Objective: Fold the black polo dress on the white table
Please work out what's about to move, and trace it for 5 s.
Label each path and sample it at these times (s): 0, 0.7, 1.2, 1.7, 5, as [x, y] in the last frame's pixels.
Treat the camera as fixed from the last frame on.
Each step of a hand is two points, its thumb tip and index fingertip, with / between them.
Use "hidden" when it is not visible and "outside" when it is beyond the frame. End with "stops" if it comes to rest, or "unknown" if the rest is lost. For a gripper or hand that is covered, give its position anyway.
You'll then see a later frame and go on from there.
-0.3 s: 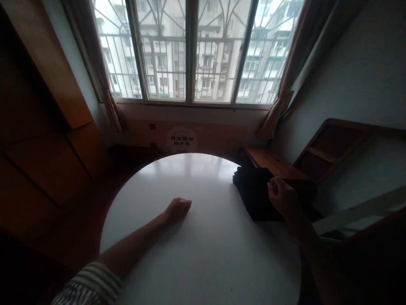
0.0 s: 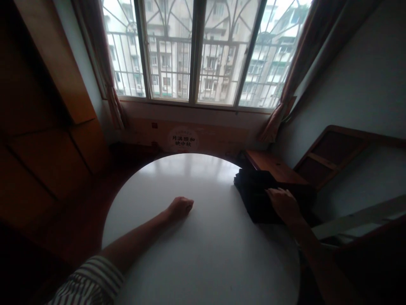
black polo dress with white sleeve stripes: [257, 188] [179, 190] [178, 191] [168, 193] [165, 219]
bundle of navy clothes: hidden [266, 197] [261, 196] [203, 177] [202, 198]
left hand: [188, 206]/[186, 212] [187, 188]/[183, 177] [187, 186]/[188, 183] [183, 187]/[185, 183] [182, 205]/[178, 181]
right hand: [268, 190]/[266, 194] [231, 171]/[233, 179] [262, 173]/[260, 177] [227, 154]/[227, 161] [211, 194]/[211, 186]

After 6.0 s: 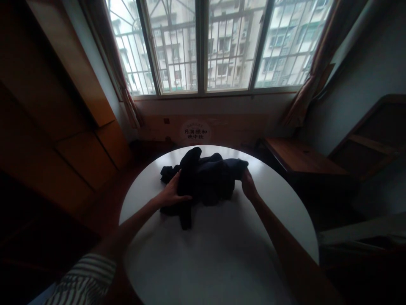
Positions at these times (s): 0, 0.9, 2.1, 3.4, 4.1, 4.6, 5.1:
black polo dress with white sleeve stripes: [183, 185] [165, 181] [164, 180] [210, 228] [212, 228] [223, 220] [225, 220]
bundle of navy clothes: [214, 178] [171, 160] [169, 165] [169, 165] [163, 168] stops
left hand: [189, 196]/[184, 171] [176, 177]/[159, 163] [149, 165]/[151, 165] [203, 179]/[208, 177] [189, 176]/[191, 175] [205, 212]/[202, 210] [216, 191]/[223, 183]

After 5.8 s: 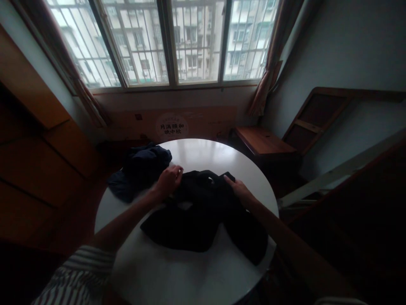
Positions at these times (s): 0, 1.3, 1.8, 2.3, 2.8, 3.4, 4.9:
black polo dress with white sleeve stripes: [203, 208] [196, 192] [189, 191] [191, 186] [197, 189] [201, 177] [207, 178]
left hand: [185, 171]/[185, 175] [165, 164]/[169, 155] [187, 177]/[176, 169] [169, 174]/[174, 170] [195, 178]/[196, 173] [199, 168]/[204, 162] [191, 201]/[193, 197]
right hand: [221, 175]/[219, 179] [241, 153]/[238, 151] [220, 179]/[224, 166] [239, 173]/[232, 169] [217, 181]/[213, 173] [214, 166]/[213, 165] [234, 193]/[228, 194]

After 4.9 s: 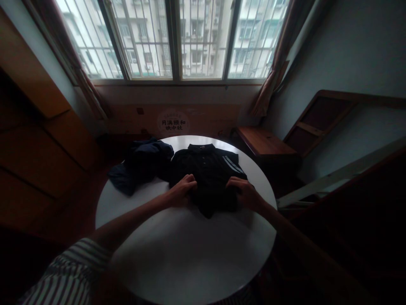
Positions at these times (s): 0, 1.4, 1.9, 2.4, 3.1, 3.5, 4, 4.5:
black polo dress with white sleeve stripes: [208, 176] [205, 198] [204, 192] [202, 202] [206, 206] [208, 198] [204, 197] [204, 207]
left hand: [192, 197]/[193, 194] [193, 157]/[192, 153] [169, 164]/[169, 161] [171, 158]/[174, 156] [195, 164]/[193, 157] [195, 153]/[193, 151] [193, 162]/[196, 159] [153, 277]/[171, 260]
right hand: [235, 191]/[228, 192] [207, 163]/[207, 158] [166, 227]/[161, 202] [170, 224]/[166, 206] [218, 163]/[219, 158] [179, 234]/[168, 211] [203, 236]/[199, 221] [272, 256]/[257, 257]

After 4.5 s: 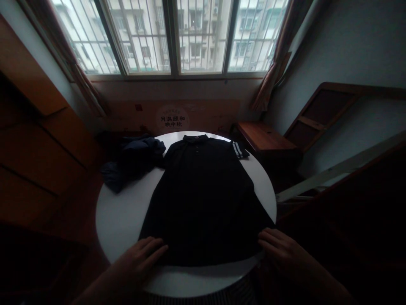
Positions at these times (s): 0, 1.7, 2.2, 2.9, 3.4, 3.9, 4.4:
left hand: [153, 269]/[171, 253] [202, 176]/[202, 168] [202, 176]/[203, 168] [171, 154]/[170, 152] [172, 137]/[168, 138] [179, 137]/[178, 136] [158, 140]/[156, 138]
right hand: [271, 249]/[256, 249] [228, 148]/[231, 145] [223, 146]/[225, 144] [182, 187]/[180, 183] [169, 236]/[155, 214] unknown

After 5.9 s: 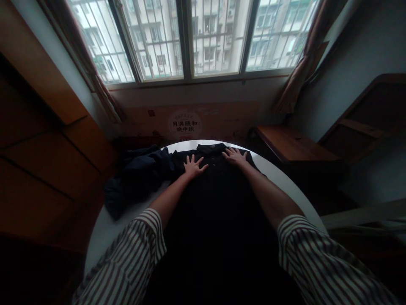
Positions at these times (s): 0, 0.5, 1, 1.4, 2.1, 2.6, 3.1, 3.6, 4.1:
black polo dress with white sleeve stripes: [216, 220] [219, 226] [219, 227] [220, 229] [219, 215] [220, 222] [221, 232] [224, 242] [224, 244]
left hand: [207, 165]/[201, 157] [194, 166]/[196, 163] unknown
right hand: [222, 152]/[225, 149] [206, 197]/[201, 187] [198, 233]/[191, 215] [198, 233]/[190, 216] [239, 149]/[242, 144] [235, 183]/[233, 175] outside outside outside

